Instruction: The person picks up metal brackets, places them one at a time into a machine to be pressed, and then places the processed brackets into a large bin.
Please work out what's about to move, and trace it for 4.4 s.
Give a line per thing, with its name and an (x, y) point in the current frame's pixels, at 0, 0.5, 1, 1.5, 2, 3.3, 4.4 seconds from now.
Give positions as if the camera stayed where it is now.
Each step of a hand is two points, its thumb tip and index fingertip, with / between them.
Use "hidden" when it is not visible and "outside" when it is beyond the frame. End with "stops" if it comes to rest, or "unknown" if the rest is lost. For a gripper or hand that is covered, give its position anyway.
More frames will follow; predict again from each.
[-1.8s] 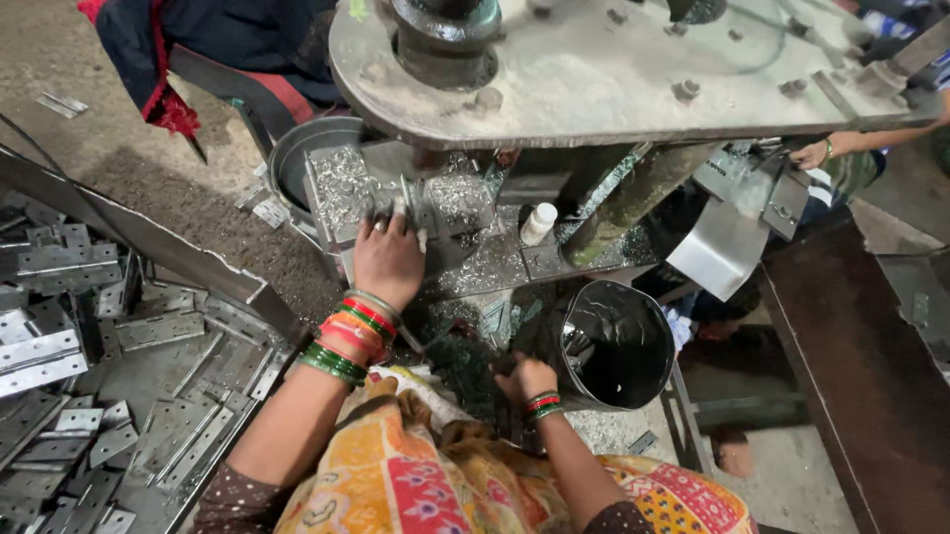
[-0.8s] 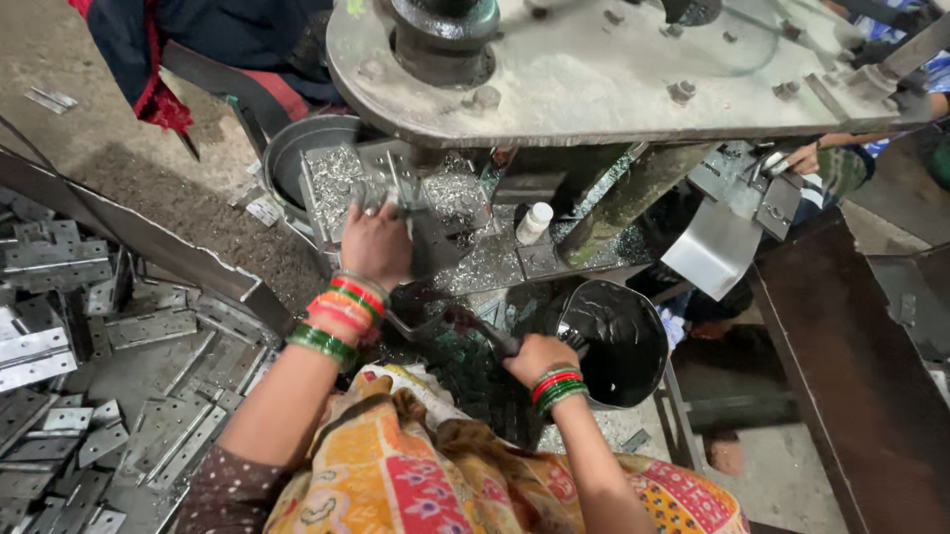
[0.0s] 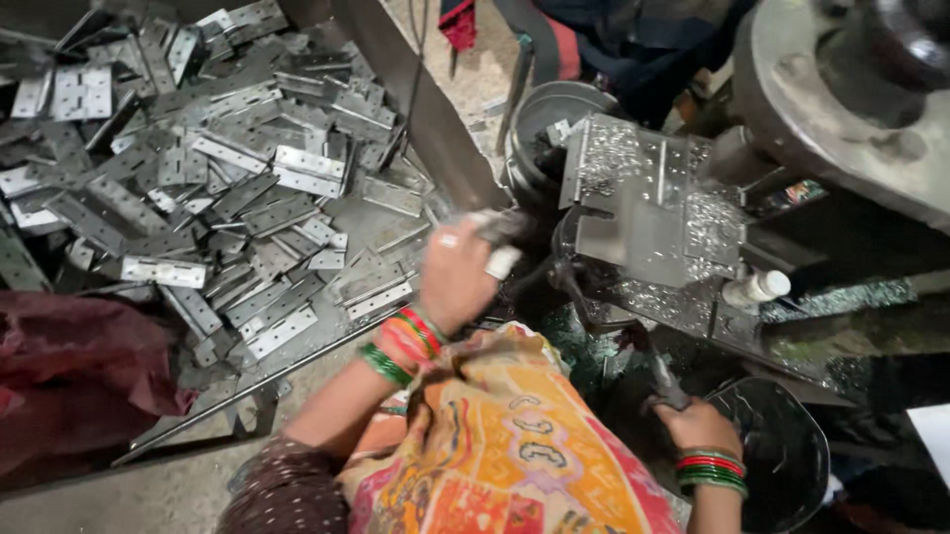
metal machine lever: (649, 356) (657, 369) (638, 372) (642, 376) (643, 374) (629, 367) (603, 382)
steel hinge bracket: hidden (314, 225) (515, 209) (678, 262) (666, 250) (645, 219) (653, 204)
left hand: (509, 255)/(503, 228) (325, 235)/(320, 235) (489, 243)/(503, 229) (684, 341)/(693, 320) (666, 306)/(682, 280) (645, 260)/(629, 251) (632, 247)/(627, 247)
right hand: (654, 403)/(680, 411) (658, 411)/(684, 422) (648, 419)/(669, 426) (646, 419)/(666, 425) (648, 418)/(669, 429) (637, 419)/(655, 429) (612, 408)/(640, 411)

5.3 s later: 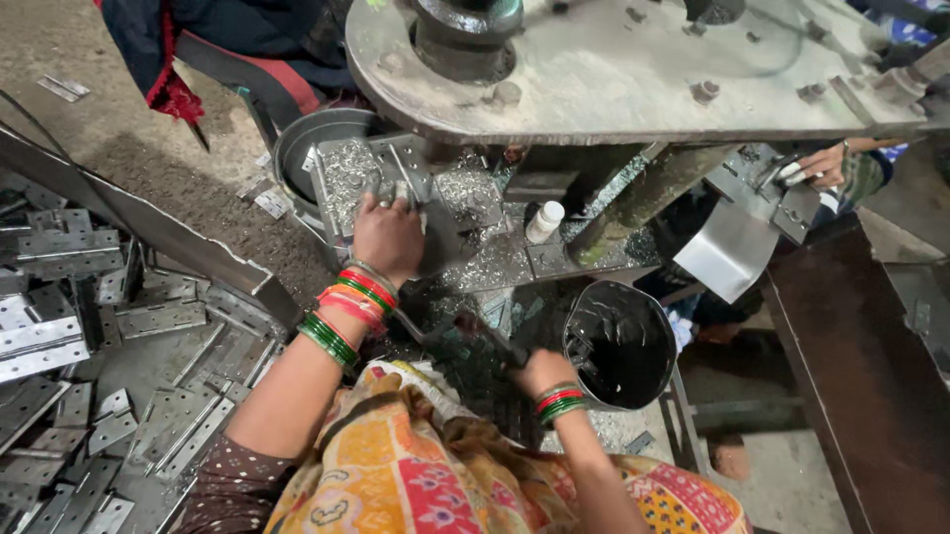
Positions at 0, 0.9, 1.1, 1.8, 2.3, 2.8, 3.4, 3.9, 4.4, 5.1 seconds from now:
metal machine lever: (488, 335) (493, 323) (495, 325) (489, 337) (491, 338) (482, 342) (488, 339) (489, 327) (517, 330) (516, 313)
steel hinge bracket: hidden (426, 226) (423, 230) (423, 221) (418, 212) (415, 193) (413, 173) (411, 169) (414, 158) (414, 158)
left hand: (415, 225)/(412, 231) (444, 259)/(438, 242) (439, 256)/(401, 238) (432, 249)/(420, 222) (443, 249)/(424, 238) (434, 229)/(420, 226) (419, 225)/(417, 229) (417, 222)/(415, 231) (397, 274)/(391, 254) (85, 393)/(79, 395)
right hand: (504, 372)/(533, 372) (520, 363)/(539, 355) (520, 361)/(540, 355) (513, 370)/(531, 364) (505, 371)/(521, 364) (498, 368)/(519, 352) (502, 370)/(523, 358) (515, 366)/(534, 363) (519, 358)/(546, 366) (533, 351)/(564, 348)

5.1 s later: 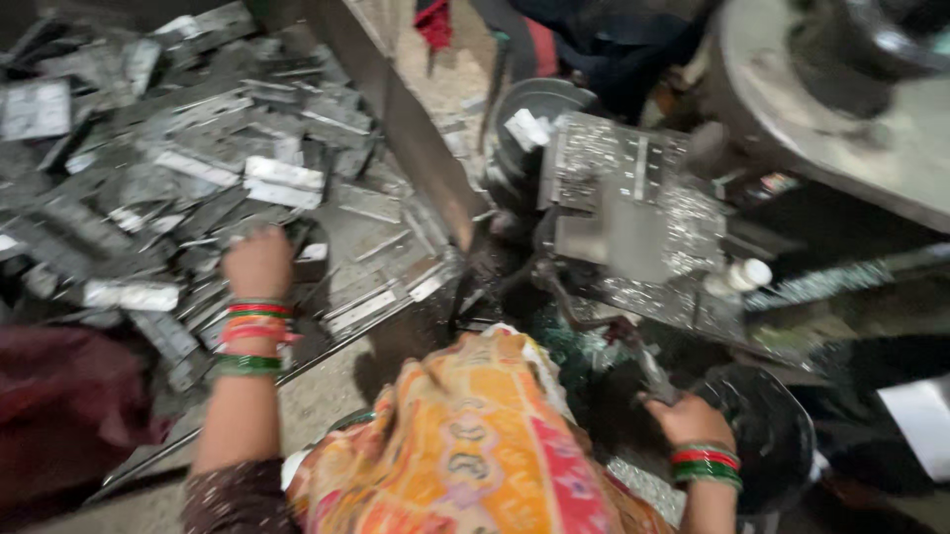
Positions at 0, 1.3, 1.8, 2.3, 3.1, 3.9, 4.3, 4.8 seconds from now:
metal machine lever: (641, 353) (622, 358) (613, 361) (595, 366) (594, 368) (601, 362) (595, 368) (623, 358)
steel hinge bracket: (641, 165) (641, 165) (641, 165) (640, 158) (627, 146) hidden hidden hidden
steel hinge bracket: (261, 228) (620, 223) (623, 221) (624, 217) (620, 203) (622, 182) (628, 170) hidden
left hand: (275, 243)/(269, 242) (626, 270)/(613, 253) (628, 265)/(616, 249) (619, 264)/(611, 251) (619, 243)/(603, 242) (602, 236)/(595, 238) (610, 222)/(601, 222) (624, 261)/(595, 263)
right hand: (645, 398)/(674, 412) (633, 409)/(652, 413) (617, 402)/(640, 405) (602, 401)/(627, 393) (598, 400)/(622, 400) (604, 400)/(627, 404) (601, 405)/(623, 407) (635, 409)/(655, 416)

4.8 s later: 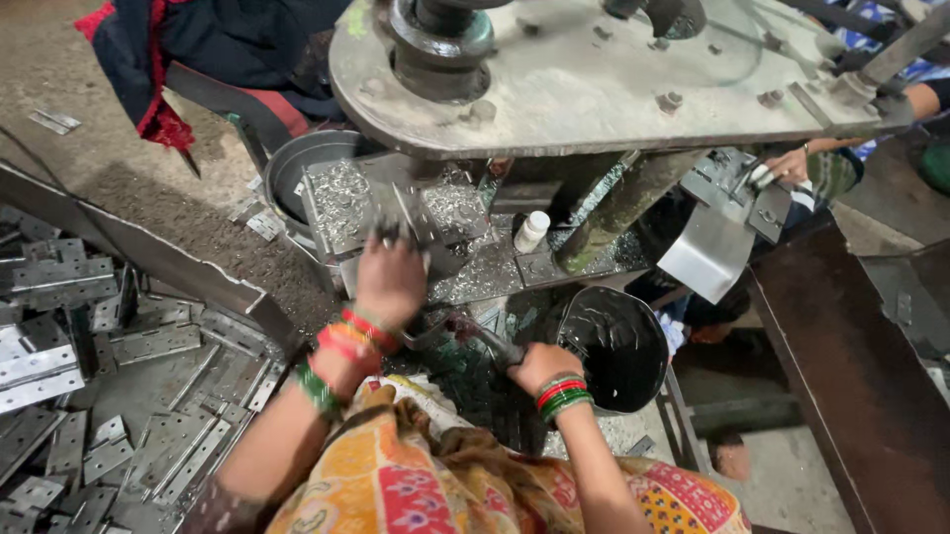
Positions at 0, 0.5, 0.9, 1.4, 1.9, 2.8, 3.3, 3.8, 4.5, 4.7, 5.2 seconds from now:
metal machine lever: (482, 335) (486, 331) (484, 332) (483, 334) (480, 353) (479, 343) (477, 353) (474, 353) (504, 324) (507, 323) (499, 327)
steel hinge bracket: (401, 220) (417, 238) (401, 241) (404, 231) (403, 227) (393, 209) (393, 195) (385, 186) (396, 184) stops
steel hinge bracket: hidden hidden hidden hidden hidden hidden hidden hidden (21, 367) (29, 365) (96, 332)
left hand: (424, 259)/(405, 272) (426, 282)/(426, 266) (427, 267)/(392, 236) (431, 260)/(408, 244) (421, 265)/(406, 243) (411, 247)/(401, 252) (408, 244)/(402, 251) (401, 237)/(398, 248) (159, 345)/(132, 331) (109, 359)/(84, 359) (81, 372)/(70, 378)
right hand: (511, 372)/(531, 367) (512, 365)/(532, 360) (512, 369)/(532, 364) (512, 369)/(529, 364) (496, 380)/(514, 364) (499, 376)/(518, 371) (490, 376)/(507, 362) (495, 384)/(515, 373) (524, 358)/(547, 349) (527, 355)/(549, 347) (523, 363)/(544, 355)

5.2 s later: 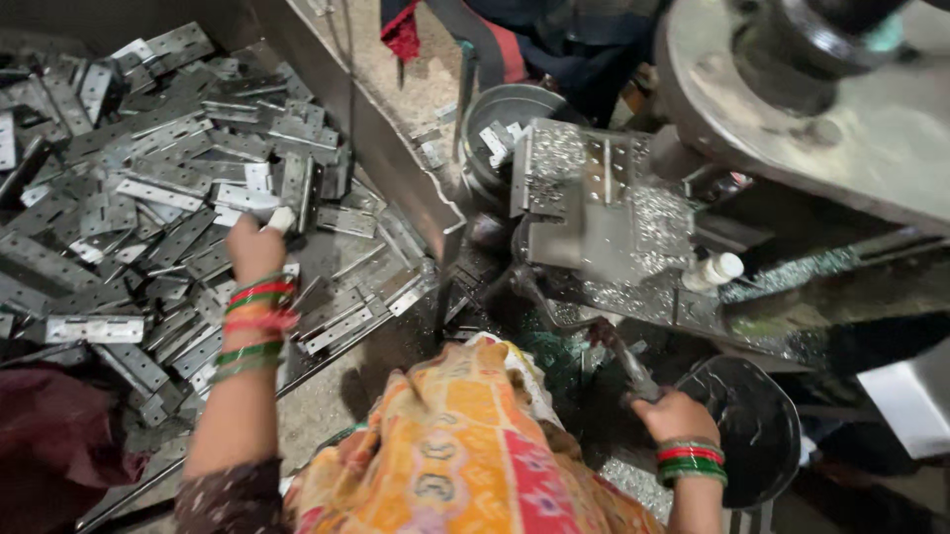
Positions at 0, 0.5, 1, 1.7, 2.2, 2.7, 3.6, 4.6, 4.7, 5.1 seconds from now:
metal machine lever: (620, 353) (611, 363) (615, 364) (599, 362) (601, 358) (583, 371) (602, 356) (595, 362) (599, 359) (600, 356)
steel hinge bracket: (607, 171) (607, 171) (607, 171) (602, 160) (599, 152) (598, 148) hidden hidden hidden hidden
steel hinge bracket: (294, 196) (559, 277) (618, 268) (611, 225) (607, 216) (609, 210) (602, 201) (602, 177) stops
left hand: (271, 223)/(262, 224) (498, 294)/(499, 281) (589, 308)/(591, 266) (594, 271)/(580, 258) (589, 257)/(583, 246) (597, 245)/(579, 246) (575, 239)/(565, 242) (578, 216)/(569, 220) (578, 217)/(570, 224) (585, 215)/(580, 213)
right hand: (633, 400)/(654, 402) (626, 409)/(646, 411) (624, 407)/(644, 409) (612, 412)/(630, 410) (608, 407)/(628, 411) (589, 409)/(613, 404) (617, 402)/(635, 409) (606, 409)/(625, 416) (610, 395)/(630, 400) (609, 404)/(629, 411)

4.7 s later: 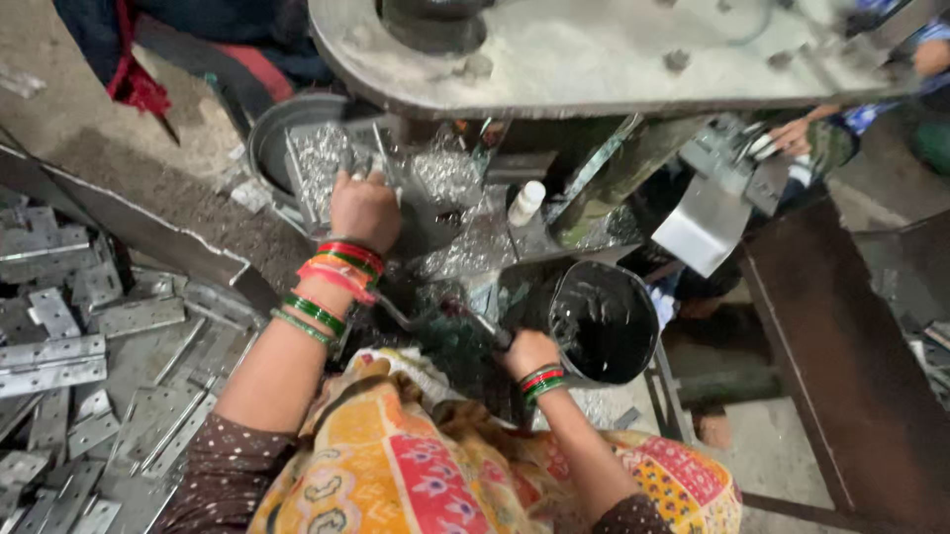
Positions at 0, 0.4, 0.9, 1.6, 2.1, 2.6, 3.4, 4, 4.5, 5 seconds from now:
metal machine lever: (473, 317) (472, 315) (476, 319) (505, 302) (505, 302) (505, 302) (505, 302) (488, 302) (480, 314) (477, 321)
steel hinge bracket: hidden hidden hidden (437, 243) (438, 222) (426, 236) (409, 229) (412, 209) (407, 207) (404, 201)
left hand: (387, 202)/(384, 210) (390, 198)/(386, 197) (395, 207)/(388, 217) (427, 278)/(436, 249) (418, 256)/(425, 233) (437, 296)/(420, 264) (401, 288)/(393, 265) (434, 245)/(414, 241) (424, 247)/(410, 244) (424, 233)/(407, 234)
right hand: (495, 343)/(514, 339) (497, 351)/(517, 348) (493, 356)/(521, 354) (530, 398)/(553, 369) (518, 415)/(537, 387) (517, 410)/(533, 385) (548, 394)/(560, 372) (491, 322)/(523, 308) (500, 320)/(515, 342) (508, 319)/(520, 350)

